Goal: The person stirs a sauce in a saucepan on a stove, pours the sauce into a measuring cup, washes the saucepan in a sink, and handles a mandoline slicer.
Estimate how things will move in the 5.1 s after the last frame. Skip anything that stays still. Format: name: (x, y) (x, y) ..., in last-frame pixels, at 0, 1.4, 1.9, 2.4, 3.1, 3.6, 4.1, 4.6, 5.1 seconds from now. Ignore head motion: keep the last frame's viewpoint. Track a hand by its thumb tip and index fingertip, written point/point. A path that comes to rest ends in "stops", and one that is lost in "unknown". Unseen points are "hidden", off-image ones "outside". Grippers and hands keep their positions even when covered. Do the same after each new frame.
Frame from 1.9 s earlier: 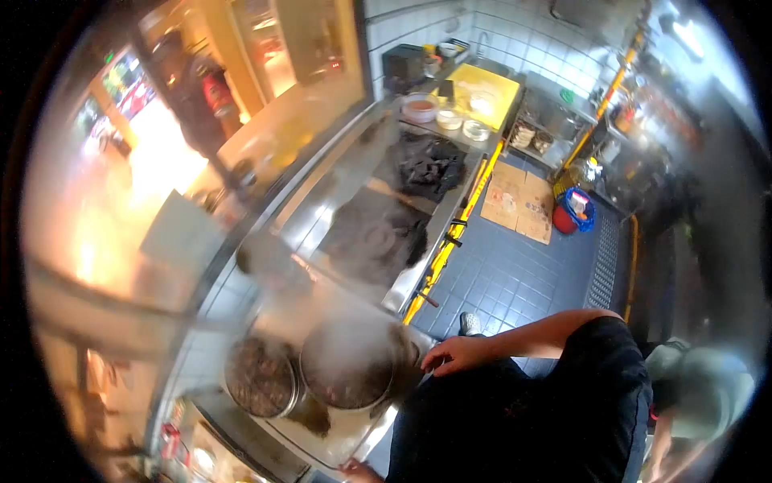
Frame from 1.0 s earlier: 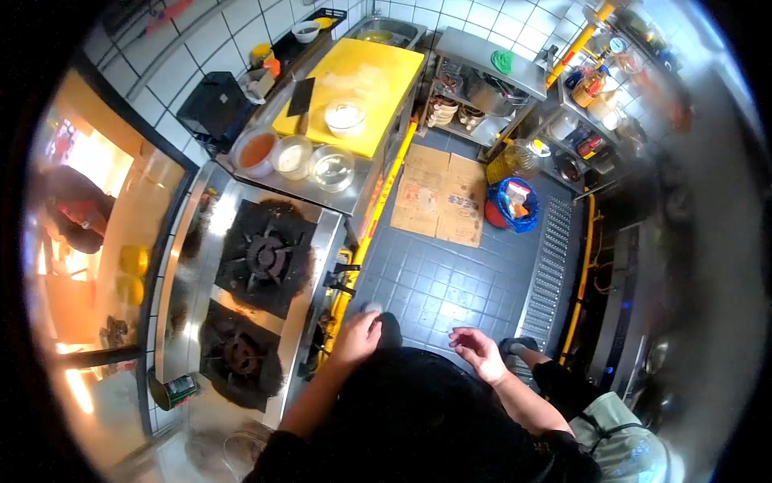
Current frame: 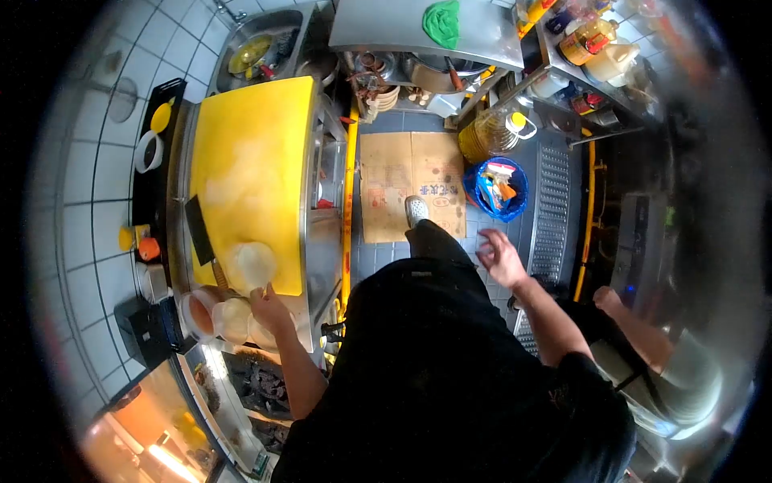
ladle with yellow handle: (245, 60) (245, 60) (245, 60) (245, 60) (245, 60) (237, 58) (239, 70) (232, 40) (222, 47)
steel wool scrubber: hidden (286, 39) (286, 39) hidden hidden (286, 39) (284, 28) (266, 58) (260, 45)
left hand: (269, 286)/(261, 289) (351, 151)/(348, 154) (252, 75)/(260, 76) (224, 24)/(231, 20) (244, 27)/(239, 29) (237, 56)/(234, 68) (247, 71)/(244, 76) (248, 46)/(254, 44) (239, 70)/(232, 67)
right hand: (480, 255)/(481, 235) (397, 85)/(387, 72) (239, 11)/(240, 7) (239, 14)/(239, 15) (227, 19)/(225, 31) (276, 40)/(272, 31) (273, 22)/(274, 22) (256, 53)/(258, 51) (248, 44)/(246, 47)

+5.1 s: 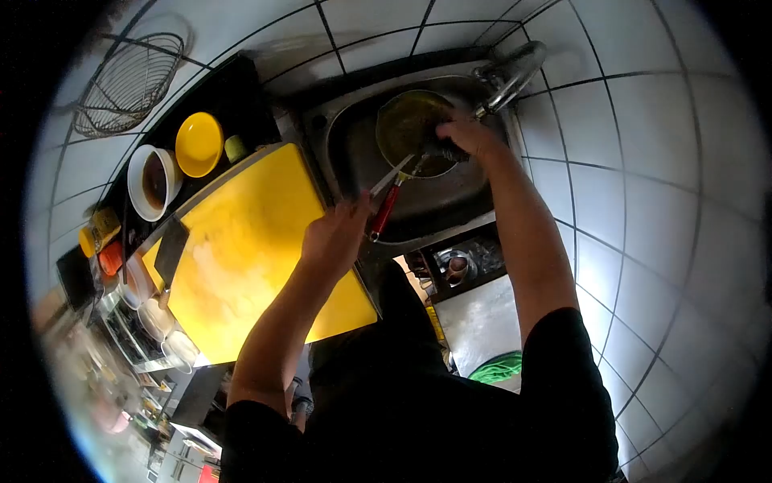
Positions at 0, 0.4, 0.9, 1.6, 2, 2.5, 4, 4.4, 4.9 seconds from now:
steel saucepan with red handle: (415, 133) (415, 133) (415, 133) (441, 136) (439, 129) (446, 130) (415, 151) (421, 148) (421, 156)
ladle with yellow handle: (385, 181) (374, 188) (245, 235) stops
steel wool scrubber: (444, 142) (439, 127) (421, 119) (441, 127) (439, 135) (424, 172) (420, 137) (404, 168) (416, 157)
left hand: (355, 227)/(361, 195) (330, 249)/(335, 219) (341, 258)/(324, 232) (413, 146)/(407, 143) (412, 137)/(407, 131) (412, 138)/(404, 134) (376, 182)/(367, 177) (379, 189)/(371, 183) (378, 199)/(367, 191)
right hand: (435, 141)/(433, 124) (438, 137)/(436, 117) (423, 121)/(433, 91) (455, 139)/(451, 115) (452, 156)/(449, 129) (441, 183)/(435, 157) (429, 154)/(430, 151) (408, 162)/(404, 157) (421, 171)/(416, 159)

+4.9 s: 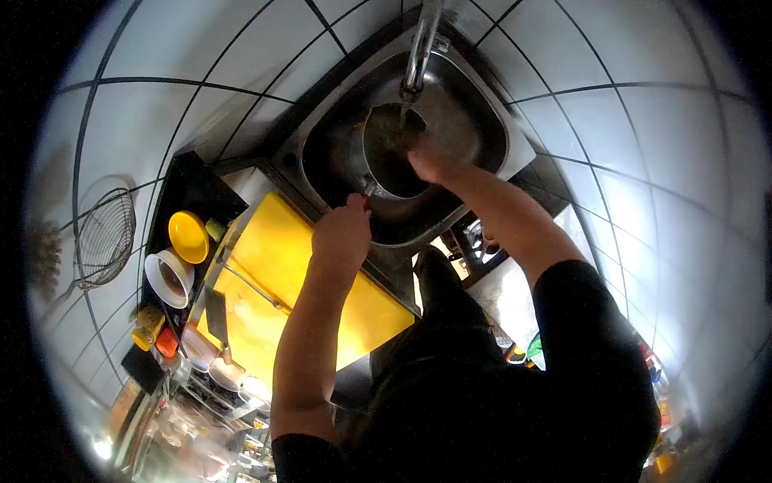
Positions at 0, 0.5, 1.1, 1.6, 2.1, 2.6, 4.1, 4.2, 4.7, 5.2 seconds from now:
steel wool scrubber: (405, 145) (391, 154) (371, 150) (413, 139) (407, 157) (380, 140) (383, 181) (368, 157) (377, 141) (386, 126)
left hand: (365, 213)/(354, 209) (367, 214)/(356, 209) (358, 208)/(347, 202) (364, 210)/(353, 202) (362, 224)/(358, 208) (379, 219)/(374, 212) (350, 230)/(353, 209) (344, 226)/(350, 205) (354, 219)/(353, 208) (353, 222)/(352, 211)
right hand: (412, 158)/(403, 148) (378, 154)/(378, 151) (376, 155)/(368, 142) (413, 161)/(411, 151) (418, 130)/(403, 135) (385, 140)/(389, 124) (392, 186)/(387, 182) (388, 173)/(382, 168) (394, 174)/(395, 163) (394, 180)/(395, 178)

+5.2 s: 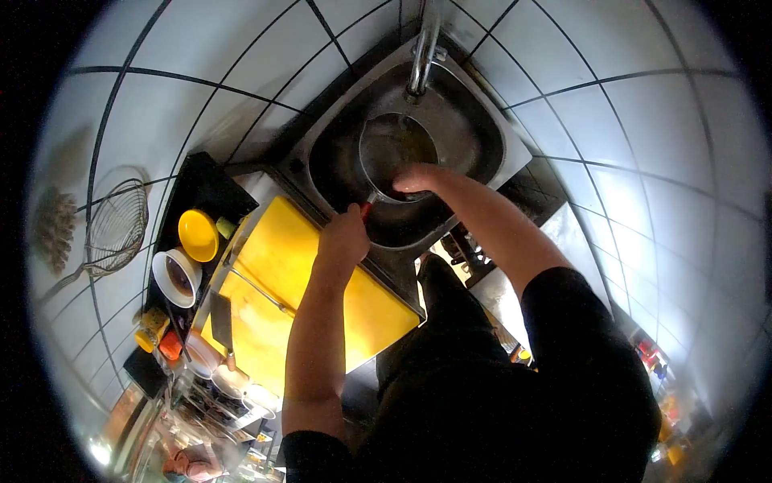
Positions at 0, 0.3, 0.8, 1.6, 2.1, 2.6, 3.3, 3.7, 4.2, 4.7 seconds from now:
steel saucepan with red handle: (397, 156) (393, 155) (400, 152) (379, 187) (361, 191) (370, 191) (383, 191) (388, 197) (399, 194) (398, 177)
steel wool scrubber: (387, 134) (391, 126) (399, 180) hidden hidden hidden hidden hidden hidden (417, 110)
left hand: (358, 225)/(356, 214) (363, 222)/(360, 215) (385, 229)/(374, 216) (390, 216)/(384, 205) (358, 260)/(356, 237) (384, 227)/(380, 213) (372, 212)/(367, 199) (360, 229)/(361, 221) (375, 235)/(372, 219) (359, 250)/(354, 246)
right hand: (396, 185)/(397, 183) (404, 150)/(397, 143) (391, 174)/(391, 181) (416, 159)/(398, 162) (420, 125)/(424, 111) (380, 172)/(370, 148) (370, 119)/(376, 98) (365, 181)/(359, 155) (377, 156)/(370, 138) (401, 108)/(413, 93)

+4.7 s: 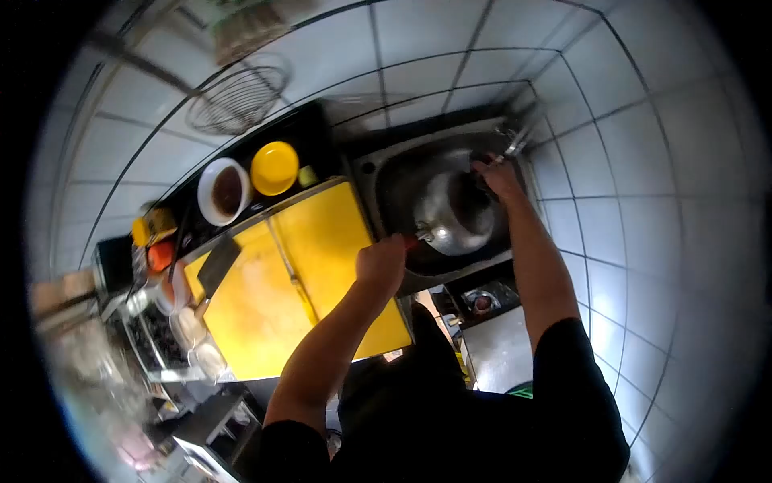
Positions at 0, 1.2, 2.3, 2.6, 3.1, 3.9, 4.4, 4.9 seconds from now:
steel saucepan with red handle: (454, 214) (403, 236) (155, 349) (154, 344) (154, 344) (154, 344) (154, 344) hidden
ladle with yellow handle: (292, 273) (292, 273) (289, 269) (286, 266) (295, 293) (155, 377) (147, 435) hidden
steel wool scrubber: (481, 173) hidden (394, 257) (394, 257) (394, 257) hidden hidden hidden
left hand: (401, 255)/(397, 251) (370, 300)/(365, 292) (172, 374)/(178, 373) (171, 382)/(176, 380) (307, 444)/(307, 442) (265, 455)/(267, 454) (232, 457)/(232, 458) (206, 460)/(205, 462)
right hand: (473, 165)/(483, 158) (495, 244)/(502, 221) (298, 291)/(312, 277) (291, 282)/(314, 273) (298, 297)/(303, 288) (168, 364)/(158, 351) (155, 428)/(147, 425) (157, 450)/(155, 450)

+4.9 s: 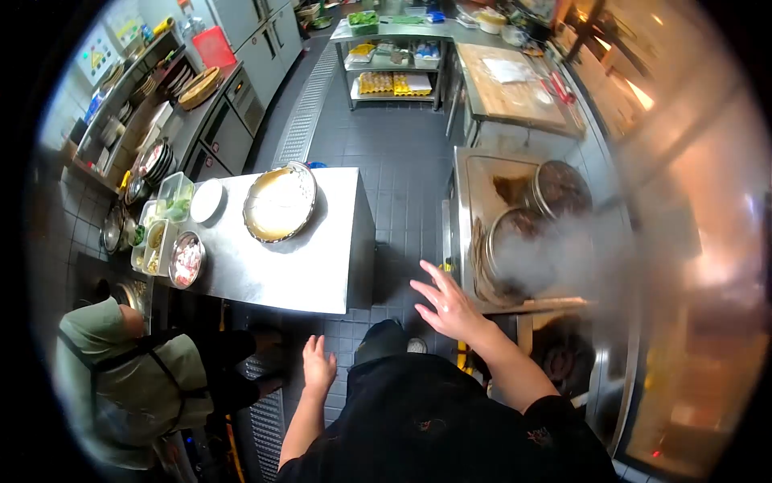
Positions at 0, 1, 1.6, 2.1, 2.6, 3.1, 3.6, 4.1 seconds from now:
left hand: (331, 355)/(320, 337) (328, 117)/(317, 111) (304, 99)/(295, 101) (252, 77)/(247, 79) (233, 86)/(226, 94) (169, 105)/(162, 110) (128, 166)/(117, 177) (127, 162)/(116, 175)
right hand: (420, 306)/(416, 284) (357, 86)/(361, 86) (314, 55)/(308, 54) (295, 52)/(294, 53) (237, 58)/(233, 59) (192, 84)/(188, 87) (168, 109)/(165, 112) (165, 111)/(163, 112)

